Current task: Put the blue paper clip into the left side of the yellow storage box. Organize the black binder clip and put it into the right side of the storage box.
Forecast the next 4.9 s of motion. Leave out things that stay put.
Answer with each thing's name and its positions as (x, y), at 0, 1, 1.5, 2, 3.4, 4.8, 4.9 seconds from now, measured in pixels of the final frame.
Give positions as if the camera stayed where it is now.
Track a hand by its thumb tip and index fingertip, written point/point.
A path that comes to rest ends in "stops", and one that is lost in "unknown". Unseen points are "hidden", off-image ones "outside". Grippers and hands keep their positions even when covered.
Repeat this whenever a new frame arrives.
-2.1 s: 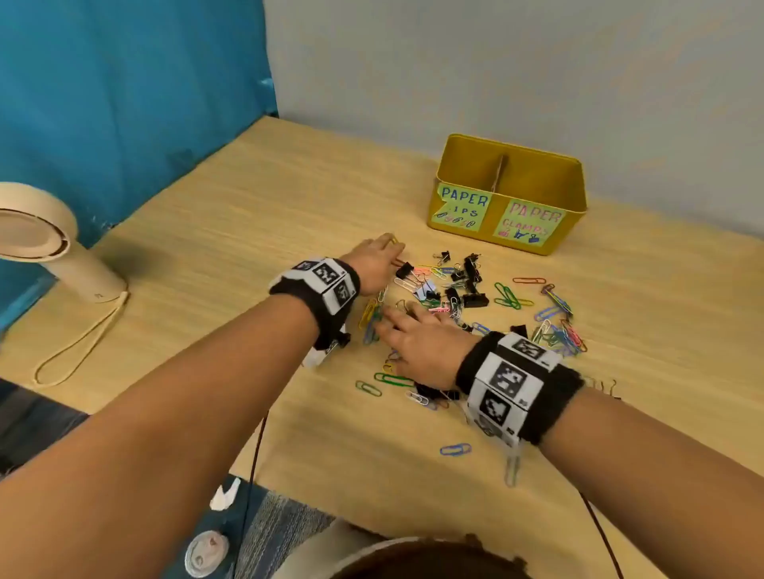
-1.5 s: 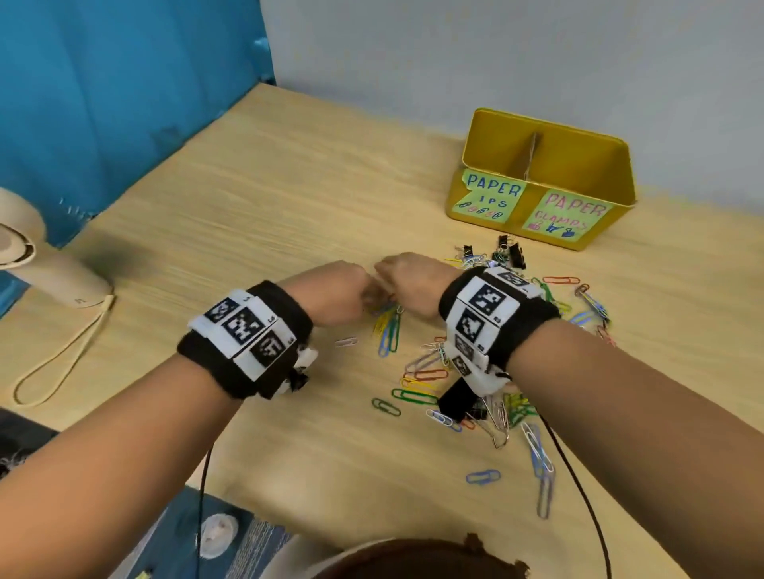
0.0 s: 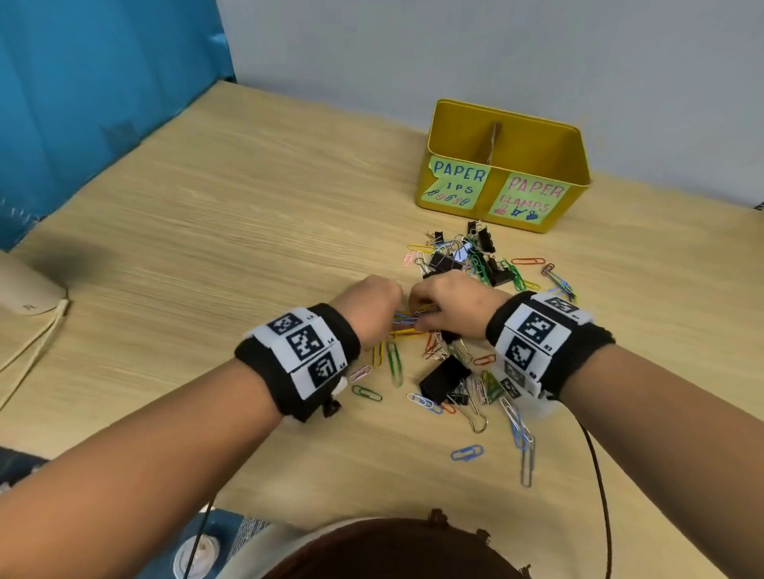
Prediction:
wide black binder clip: hidden hidden (462, 232) (462, 232) (462, 232) (374, 224) (372, 212)
small black binder clip: hidden hidden hidden (434, 274) (436, 228) (378, 202) (378, 202)
bunch of colored paper clips: (405, 320) (469, 125) hidden hidden hidden hidden hidden
left hand: (384, 309)/(389, 307) (456, 125)/(470, 117) (302, 332)/(316, 305) (396, 306)/(417, 302) (433, 275)/(445, 228) (381, 286)/(381, 232) (381, 264)/(382, 221)
right hand: (413, 321)/(411, 305) (467, 107)/(462, 106) (450, 216)/(435, 185) (483, 136)/(458, 124) (488, 250)/(472, 231) (447, 278)/(402, 265) (459, 285)/(425, 285)

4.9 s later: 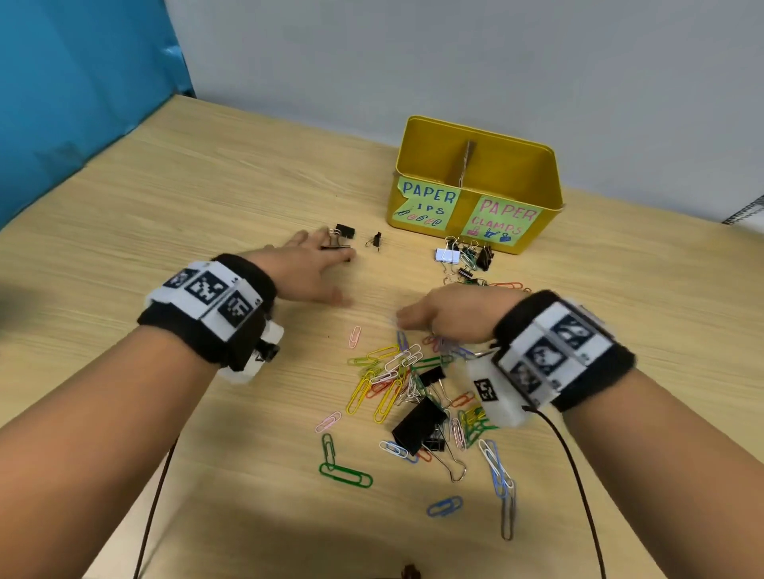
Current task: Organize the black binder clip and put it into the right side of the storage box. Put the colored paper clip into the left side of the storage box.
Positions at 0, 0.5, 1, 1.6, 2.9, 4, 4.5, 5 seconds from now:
pale blue binder clip: (446, 255) (382, 252) (353, 247) stops
small black binder clip: (431, 376) (431, 376) (431, 376) (431, 376) (431, 376) (431, 376) (431, 376) (434, 361)
black binder clip: hidden hidden (498, 311) (479, 292) (478, 277) stops
bunch of colored paper clips: hidden (447, 335) (447, 335) (447, 335) (404, 340) hidden hidden hidden
left hand: (349, 298)/(351, 249) (410, 300)/(442, 257) (429, 309)/(439, 292) (419, 354)/(446, 322) (394, 366)/(394, 336) (420, 146)/(429, 131) (405, 367)/(444, 350) (388, 419)/(421, 370)
right hand: (433, 320)/(397, 317) (470, 287)/(441, 265) (477, 272)/(465, 266) (506, 293)/(480, 287) (392, 368)/(393, 324) (461, 130)/(439, 117) (454, 387)/(439, 380) (429, 358)/(434, 343)

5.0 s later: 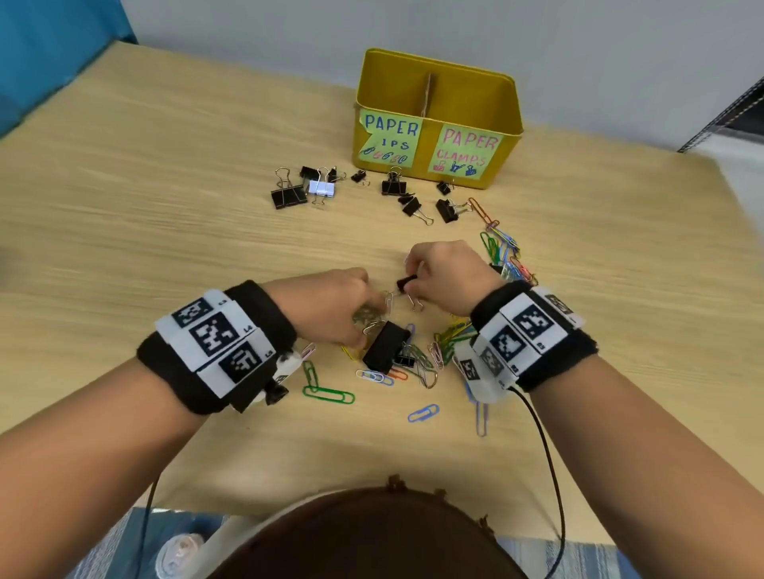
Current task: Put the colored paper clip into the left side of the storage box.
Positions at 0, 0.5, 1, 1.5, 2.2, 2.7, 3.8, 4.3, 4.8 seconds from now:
large black binder clip: (386, 346) (373, 269) (355, 222) stops
small black binder clip: (406, 284) (409, 279) (410, 280) (408, 272) (412, 243) (418, 243) hidden hidden hidden
medium black binder clip: hidden hidden hidden hidden hidden hidden (493, 267) (498, 280) (435, 269)
left hand: (367, 343)/(396, 300) (383, 298)/(385, 251) (374, 324)/(399, 261) (394, 318)/(403, 264) (374, 275)/(407, 247) (381, 270)/(418, 235) (412, 252)/(438, 219) (459, 311)/(472, 253) (417, 337)/(411, 261)
right hand: (402, 287)/(407, 275) (432, 300)/(419, 300) (414, 270)/(405, 275) (467, 273)/(432, 255) (444, 259)/(413, 244) (445, 243)/(425, 239) (472, 248)/(483, 234) (520, 292)/(487, 285) (482, 297)/(426, 274)

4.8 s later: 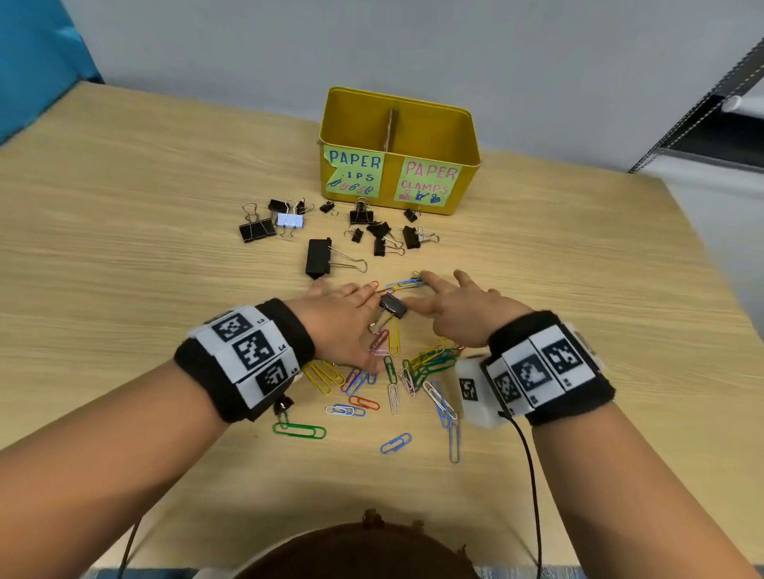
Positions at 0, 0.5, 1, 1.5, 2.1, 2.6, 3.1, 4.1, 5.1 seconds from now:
medium black binder clip: (393, 306) (393, 306) (393, 306) (417, 248) (424, 249) stops
bunch of colored paper clips: hidden hidden hidden hidden hidden hidden (346, 343) (354, 310) hidden
bunch of colored paper clips: hidden hidden hidden hidden hidden hidden (409, 370) (411, 315) hidden
left hand: (387, 365)/(380, 288) (385, 308)/(427, 271) (318, 338)/(355, 291) (348, 303)/(376, 295) (266, 290)/(312, 250) (295, 382)/(316, 331) (292, 428)/(311, 369) (354, 324)/(348, 317) (351, 116)/(337, 80)
right hand: (449, 322)/(396, 301) (457, 342)/(411, 322) (441, 301)/(402, 282) (442, 266)/(413, 240) (442, 305)/(403, 281) (437, 337)/(425, 302) (463, 446)/(446, 381) (413, 328)/(408, 313) (371, 84)/(368, 69)

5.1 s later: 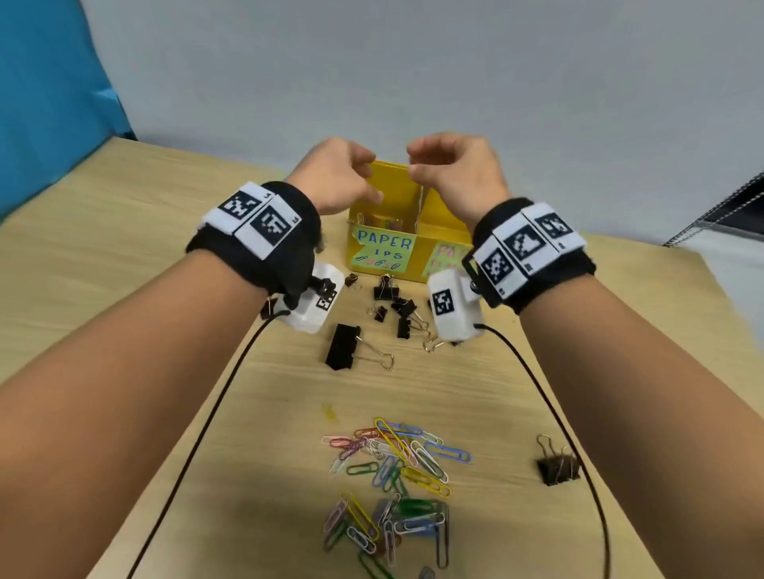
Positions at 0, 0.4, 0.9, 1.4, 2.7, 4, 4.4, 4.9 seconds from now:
bunch of colored paper clips: (400, 454) (400, 454) (390, 497) (397, 467) (393, 155) hidden hidden hidden
bunch of colored paper clips: hidden hidden hidden hidden (379, 489) (377, 486) (374, 478) (345, 466)
left hand: (384, 198)/(370, 158) (370, 463)/(394, 407) outside/(359, 442) (381, 515)/(377, 444) (383, 185)/(383, 177) (341, 514)/(370, 461) (358, 504)/(368, 459) (342, 473)/(350, 469)
right hand: (407, 170)/(405, 153) (434, 424)/(413, 397) outside/(416, 465) (393, 516)/(384, 442) (389, 149)/(395, 141) (393, 520)/(396, 464) (371, 510)/(386, 456) (396, 471)/(396, 454)

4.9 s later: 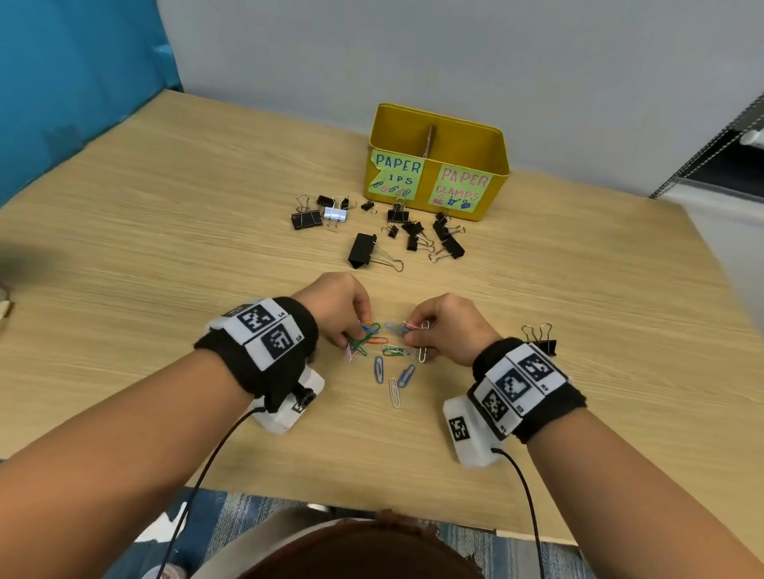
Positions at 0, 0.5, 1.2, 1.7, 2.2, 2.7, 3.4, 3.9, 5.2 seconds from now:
bunch of colored paper clips: (363, 338) (392, 158) hidden hidden hidden hidden hidden hidden hidden
blue and white paper clips: (415, 333) (428, 119) hidden hidden hidden hidden hidden hidden hidden
red and pink paper clips: hidden (369, 336) (369, 336) (378, 348) (378, 352) (374, 354) hidden hidden (342, 308)
blue and green paper clips: (405, 374) (405, 374) (405, 374) (405, 374) (405, 374) (402, 377) (390, 395) (389, 389) (351, 360)
left hand: (361, 338)/(368, 330) (390, 159)/(394, 146) (399, 212)/(410, 212) (366, 352)/(375, 342) (367, 351)/(375, 348) (360, 347)/(371, 348) (372, 373)/(392, 358) (371, 364)/(380, 367) (331, 320)/(345, 312)
right hand: (404, 338)/(405, 330) (419, 124)/(424, 115) (416, 213)/(401, 216) (399, 353)/(391, 343) (396, 353)/(395, 348) (402, 382)/(399, 366) (388, 404)/(392, 380) (389, 385)/(390, 368) (360, 350)/(351, 336)

